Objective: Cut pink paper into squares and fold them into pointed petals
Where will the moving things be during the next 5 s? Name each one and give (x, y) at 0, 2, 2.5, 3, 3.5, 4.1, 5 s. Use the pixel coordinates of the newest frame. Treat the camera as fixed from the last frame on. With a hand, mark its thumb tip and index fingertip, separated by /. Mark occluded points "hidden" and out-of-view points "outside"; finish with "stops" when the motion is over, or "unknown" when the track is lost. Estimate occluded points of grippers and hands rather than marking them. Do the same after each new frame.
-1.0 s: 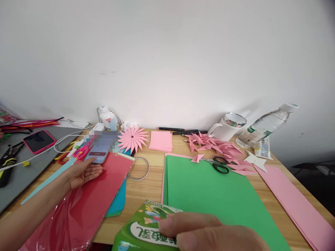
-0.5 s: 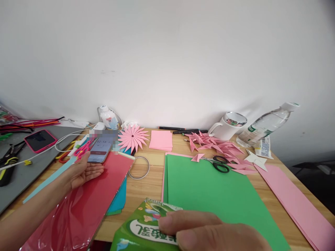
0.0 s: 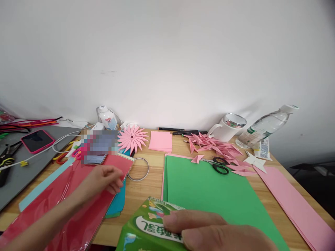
green drink carton: (153, 227) hidden hidden (257, 141) (256, 140) (244, 138) (244, 138)
left hand: (130, 180)/(129, 178) (139, 154)/(146, 155) (138, 155)/(147, 155) (138, 155)/(147, 154) (138, 156)/(147, 155) (141, 156)/(149, 152) (152, 149)/(156, 147)

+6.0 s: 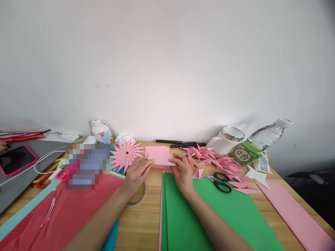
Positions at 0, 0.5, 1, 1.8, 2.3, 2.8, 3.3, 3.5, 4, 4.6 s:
pink paper square: (160, 156) (174, 151) (161, 163) (156, 162) (157, 161) (159, 163) (159, 166) stops
left hand: (150, 165)/(155, 163) (154, 169)/(156, 166) (155, 163)/(155, 157) (155, 165)/(153, 163) (155, 163)/(158, 166) (158, 169)/(159, 159) (160, 168)/(158, 163) stops
right hand: (173, 164)/(169, 160) (182, 156)/(182, 155) (171, 161)/(170, 159) (170, 163)/(168, 162) (165, 169)/(164, 171) (165, 167)/(170, 162) (164, 167)/(165, 163) stops

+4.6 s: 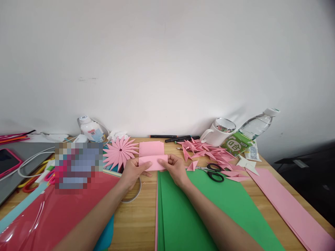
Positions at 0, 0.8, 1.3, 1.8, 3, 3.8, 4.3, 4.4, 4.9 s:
pink paper square: (153, 163) (153, 165) (152, 163) (151, 163) (151, 163) (152, 163) (153, 185) stops
left hand: (155, 165)/(154, 161) (156, 164)/(154, 163) (155, 164)/(153, 160) (154, 164)/(152, 160) (153, 161)/(152, 160) (154, 162)/(153, 163) (157, 170)/(155, 172) (156, 169)/(154, 172) (157, 166)/(156, 168)
right hand: (159, 161)/(160, 160) (159, 161)/(162, 161) (159, 163)/(160, 160) (159, 163)/(160, 161) (160, 161)/(161, 161) (162, 157)/(163, 161) (155, 170)/(156, 165) (155, 169)/(156, 165) (157, 166)/(159, 168)

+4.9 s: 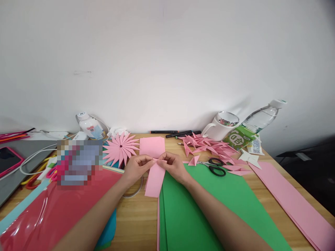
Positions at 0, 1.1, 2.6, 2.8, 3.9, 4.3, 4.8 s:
pink paper square: (155, 178) (154, 174) (184, 187) stops
left hand: (157, 162)/(157, 164) (152, 157)/(148, 163) (168, 185)/(169, 190) (167, 187)/(168, 189) (178, 197)/(182, 189) stops
right hand: (157, 161)/(160, 163) (159, 157)/(163, 162) (188, 185)/(179, 180) (189, 188)/(178, 183) (192, 192)/(179, 182) (197, 181)/(191, 181) (192, 189)/(197, 192)

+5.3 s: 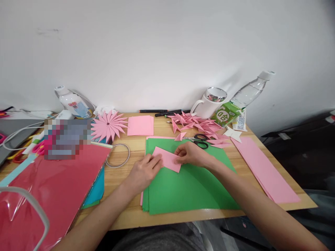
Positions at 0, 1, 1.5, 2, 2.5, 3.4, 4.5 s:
pink paper square: (167, 160) (167, 160) (165, 159) (163, 159) (165, 160) (171, 161) (146, 137)
left hand: (159, 166)/(162, 162) (159, 172)/(165, 165) (165, 180)/(166, 164) (166, 175)/(165, 162) (159, 162)/(162, 159) (167, 164)/(164, 158) (149, 140)/(147, 145)
right hand: (175, 163)/(176, 161) (176, 162)/(174, 157) (174, 161)/(168, 162) (166, 162)/(159, 152) (164, 158)/(159, 152) (188, 161)/(185, 161) (207, 143)/(197, 137)

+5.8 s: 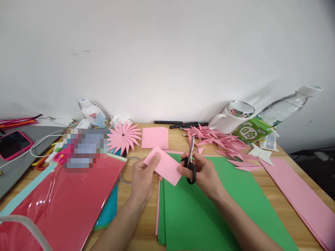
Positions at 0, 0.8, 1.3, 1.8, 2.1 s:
left hand: (163, 155)/(162, 166) (164, 156)/(162, 162) (168, 159)/(164, 162) (167, 157)/(164, 161) (176, 164)/(174, 165)

